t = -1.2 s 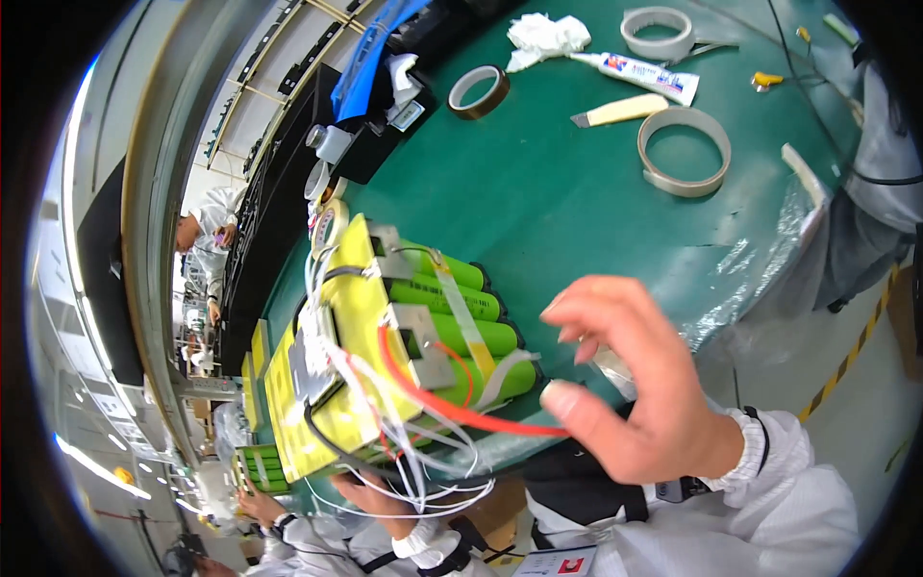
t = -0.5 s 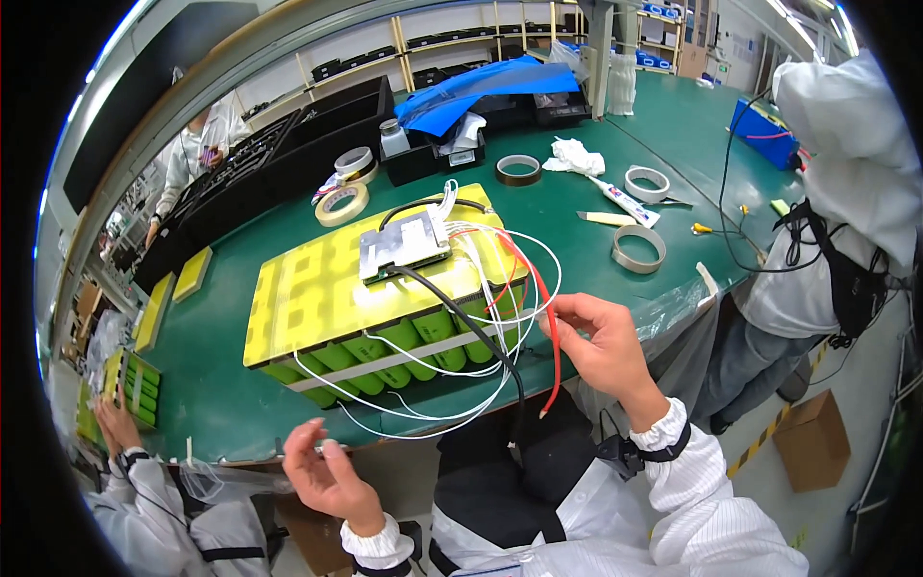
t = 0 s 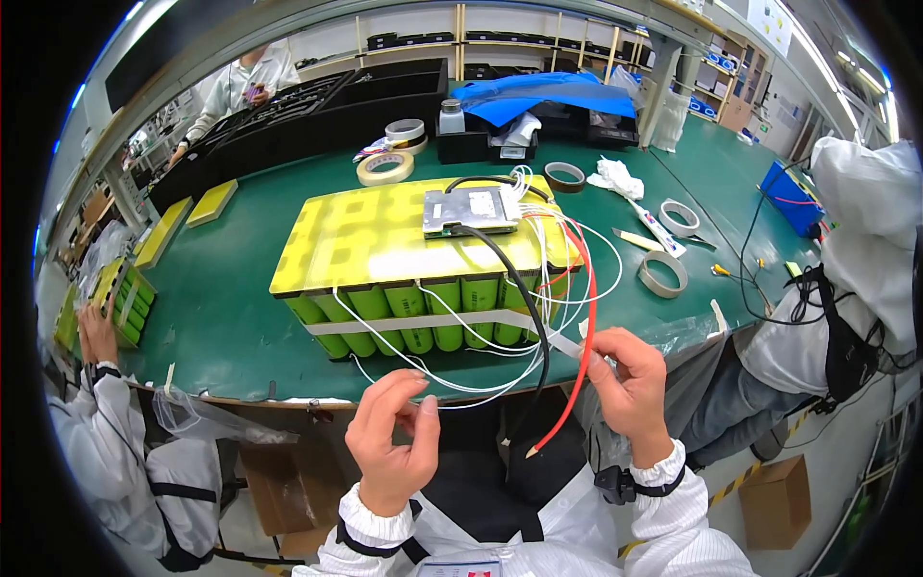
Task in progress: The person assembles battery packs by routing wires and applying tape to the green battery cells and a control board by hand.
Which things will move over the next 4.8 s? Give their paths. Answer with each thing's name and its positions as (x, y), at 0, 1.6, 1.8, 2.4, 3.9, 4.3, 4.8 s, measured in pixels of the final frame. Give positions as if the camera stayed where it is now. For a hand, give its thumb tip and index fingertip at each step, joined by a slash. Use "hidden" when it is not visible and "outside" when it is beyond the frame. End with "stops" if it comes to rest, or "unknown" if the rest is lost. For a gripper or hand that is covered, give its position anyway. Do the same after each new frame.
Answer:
white tape backing strip: (469, 317) (423, 320) (421, 321) (431, 338) (186, 370) (441, 481) (633, 392)
left hand: (429, 402)/(421, 383) (518, 328)/(512, 320) (509, 336)/(520, 318) (392, 369)/(388, 361) (178, 302)/(180, 293) (391, 479)/(389, 469) (451, 497)/(454, 480)
right hand: (581, 355)/(582, 347) (593, 338)/(580, 334) (595, 340)/(583, 337) (610, 340)/(612, 318) (268, 392)/(250, 254) (466, 502)/(459, 486) (615, 365)/(622, 347)

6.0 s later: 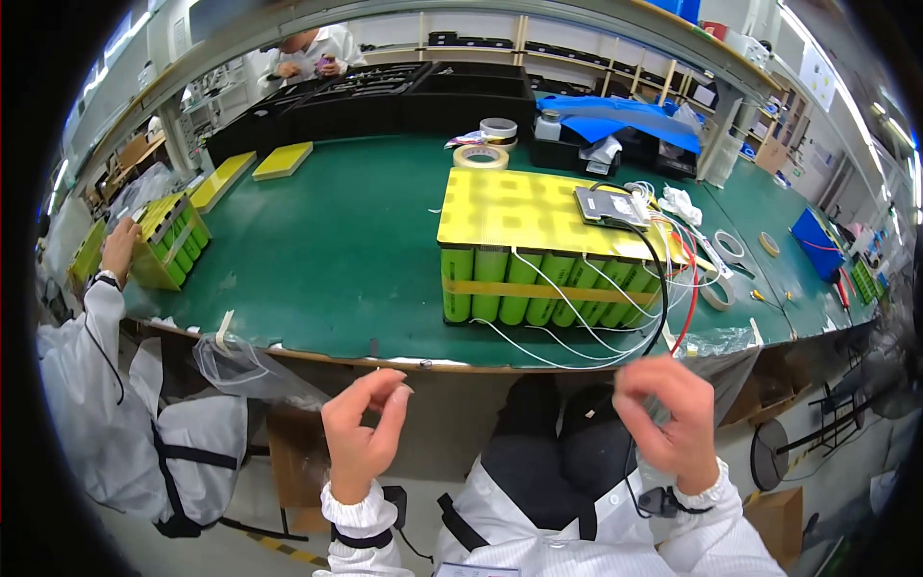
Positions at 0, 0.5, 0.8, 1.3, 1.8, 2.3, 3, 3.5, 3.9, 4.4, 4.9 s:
thick black cable: (665, 296) (665, 296) (665, 296) (665, 296) (665, 296) (665, 296) (665, 296) (665, 296) (665, 296) (635, 299) (629, 317)
thick red cable: (694, 296) (694, 296) (694, 296) (694, 296) (694, 296) (694, 296) (694, 296) (694, 296) (686, 290) (665, 301) (705, 285)
left hand: (403, 392)/(399, 377) (394, 295)/(398, 272) (485, 308)/(512, 281) (506, 323)/(519, 290) (499, 271)/(467, 300) (487, 277)/(469, 297) (483, 287)/(475, 293) (501, 327)/(497, 318) (569, 347)/(589, 325) (613, 327)/(638, 286) (602, 300)/(612, 288)
right hand: (621, 401)/(625, 386) (566, 334)/(565, 303) (553, 353)/(535, 320) (563, 349)/(551, 325) (550, 359)/(534, 332) (561, 342)/(556, 323) (571, 324)/(583, 316) (556, 363)/(556, 342) (673, 332)/(685, 308) (655, 305)/(657, 273) (695, 286)/(690, 271)

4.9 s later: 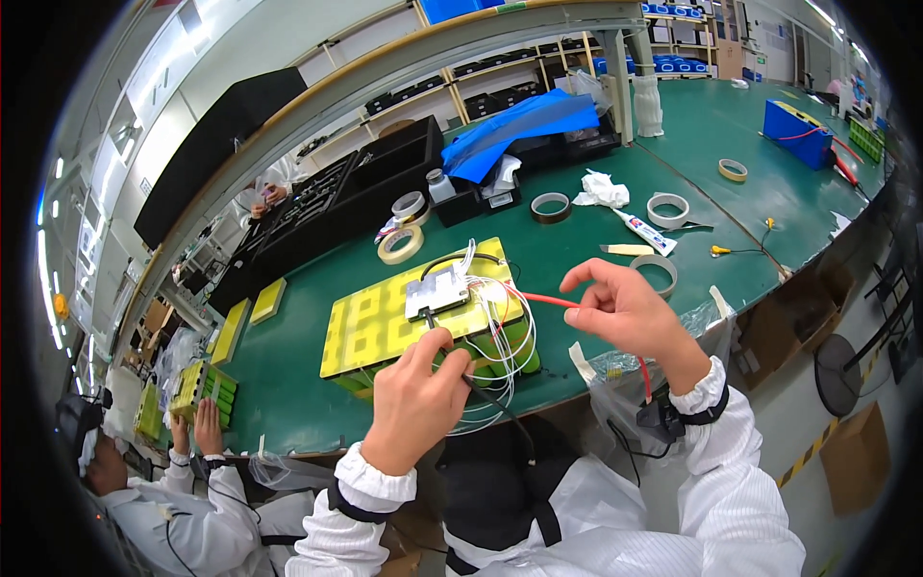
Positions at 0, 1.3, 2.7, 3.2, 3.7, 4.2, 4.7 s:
thick black cable: (476, 387) (345, 318) (357, 337) (329, 370) (310, 324) (348, 340) (453, 410)
thick red cable: (584, 307) (534, 312) stops
white wire bundle with connector: (505, 346) (504, 347) (507, 350) (508, 336) (503, 328) (506, 331) (510, 336)
left hand: (463, 371)/(460, 362) (237, 315)/(251, 319) (202, 277)/(208, 230) (209, 272)/(200, 204) (171, 244)/(182, 227) (302, 318)/(310, 278) (460, 335)/(462, 324)
right hand: (570, 315)/(567, 297) (504, 365)/(522, 351) (500, 375)/(512, 373) (503, 339)/(528, 336) (511, 333)/(520, 282) (513, 346)/(532, 291) (509, 343)/(530, 289)

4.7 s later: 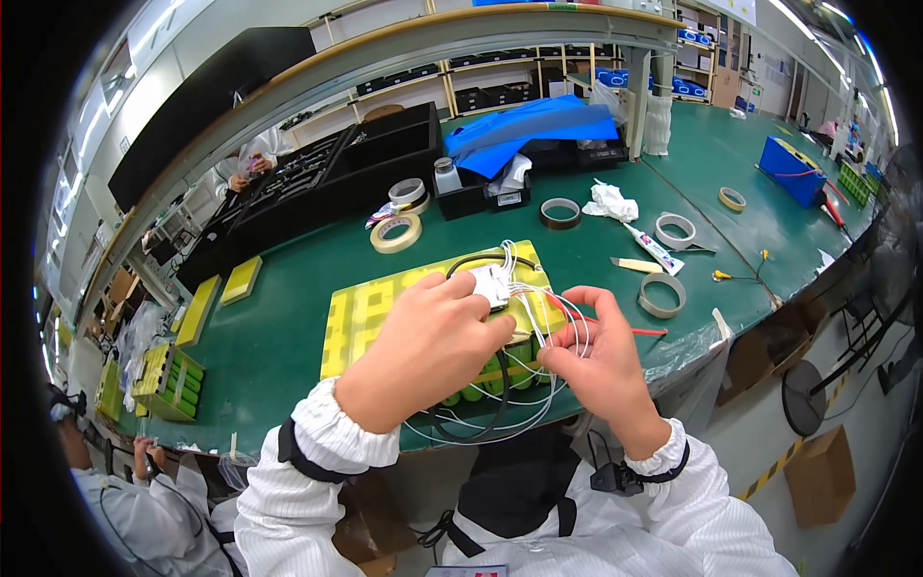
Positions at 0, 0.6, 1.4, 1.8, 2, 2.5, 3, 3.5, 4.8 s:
thick black cable: (490, 426) (431, 447) (372, 402) (385, 410) (395, 419) (405, 436) (405, 436) (430, 441) (433, 387)
left hand: (491, 342)/(496, 330) (378, 298)/(366, 276) (254, 232)/(262, 227) (269, 250)/(277, 246) (271, 274)/(277, 269) (264, 324)/(270, 314) (261, 336)/(266, 326) (275, 388)/(283, 384) (277, 421)/(286, 405)
right hand: (540, 353)/(561, 298) (523, 293)/(530, 273) (522, 291)/(532, 276) (529, 296)/(539, 261) (543, 317)/(549, 278) (537, 283)/(548, 279) (534, 281)/(542, 278) (546, 297)/(574, 294) (551, 375)/(557, 364)

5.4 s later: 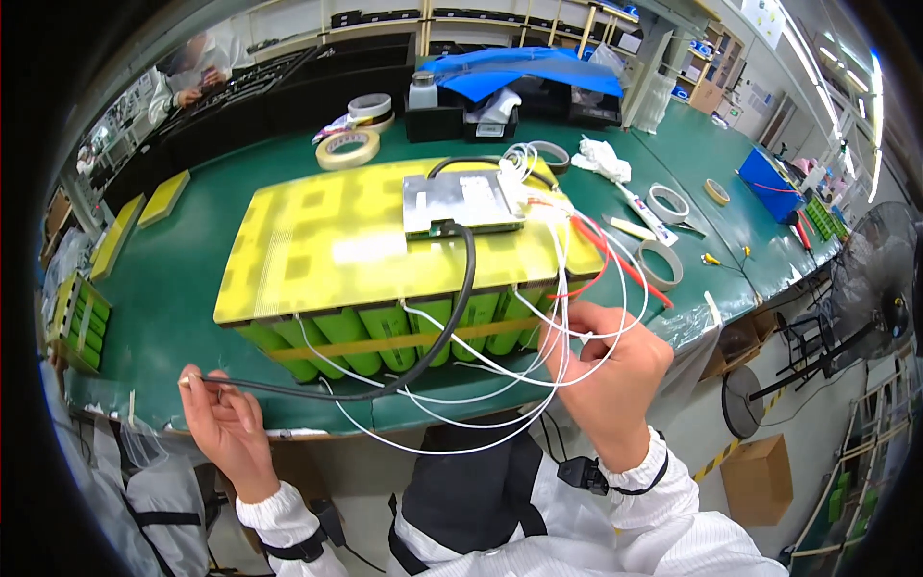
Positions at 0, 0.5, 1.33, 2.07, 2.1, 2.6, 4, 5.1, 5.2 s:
thick black cable: (389, 388) (371, 394) (373, 378) (396, 344) (397, 345) (382, 394) (391, 369) (411, 391) (450, 390)
white wire bundle with connector: (562, 310) (554, 305) (562, 302) (548, 306) (549, 301) (545, 303) (522, 310) (527, 323) (539, 323)
left hand: (187, 383)/(194, 370) (187, 384)/(196, 374) (195, 390)/(204, 382) (190, 399)/(201, 389) (190, 399)/(201, 390) (181, 395)/(191, 377) (189, 387)/(196, 380) (216, 399)/(206, 390) (242, 422)/(228, 406)
right hand: (546, 326)/(565, 318) (543, 333)/(555, 333) (530, 239)/(544, 221) (554, 234)/(564, 240) (554, 228)/(564, 236) (551, 226)/(539, 233) (541, 227)/(528, 191) (552, 225)/(535, 198) (564, 215)/(550, 184)

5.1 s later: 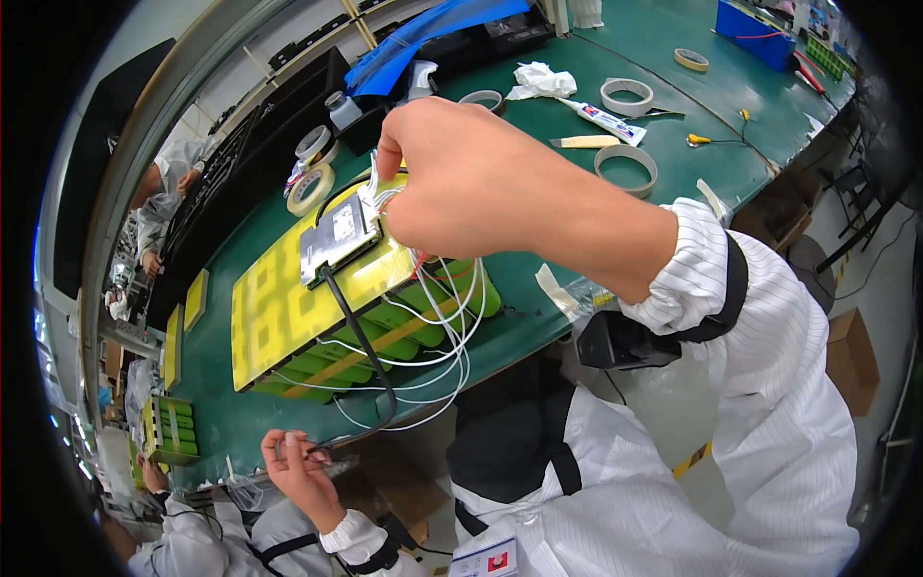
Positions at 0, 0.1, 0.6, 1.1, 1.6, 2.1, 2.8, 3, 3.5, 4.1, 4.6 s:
thick black cable: (388, 389) (403, 385) (400, 329) stops
white wire bundle with connector: (444, 310) (449, 309) (436, 269) (436, 269) (447, 256) (455, 264) (451, 259) (446, 254) (437, 261) (440, 276) (437, 286)
left hand: (283, 434)/(275, 430) (304, 445)/(292, 436) (402, 456)/(393, 435) (339, 289)/(338, 264) (366, 223)/(380, 193) (349, 210)/(379, 185) (386, 216)/(397, 194) (384, 217)/(393, 195) (361, 229)/(389, 203) (362, 223)/(401, 202) (369, 228)/(415, 209)
right hand: (423, 215)/(415, 189) (425, 203)/(418, 171) (547, 328)/(553, 320) (535, 300)/(532, 289) (554, 278)/(549, 269) (524, 323)/(514, 308) (530, 256)/(517, 253) (479, 219)/(484, 189) (510, 302)/(509, 253) (476, 249)/(469, 249) (483, 258)/(488, 247)

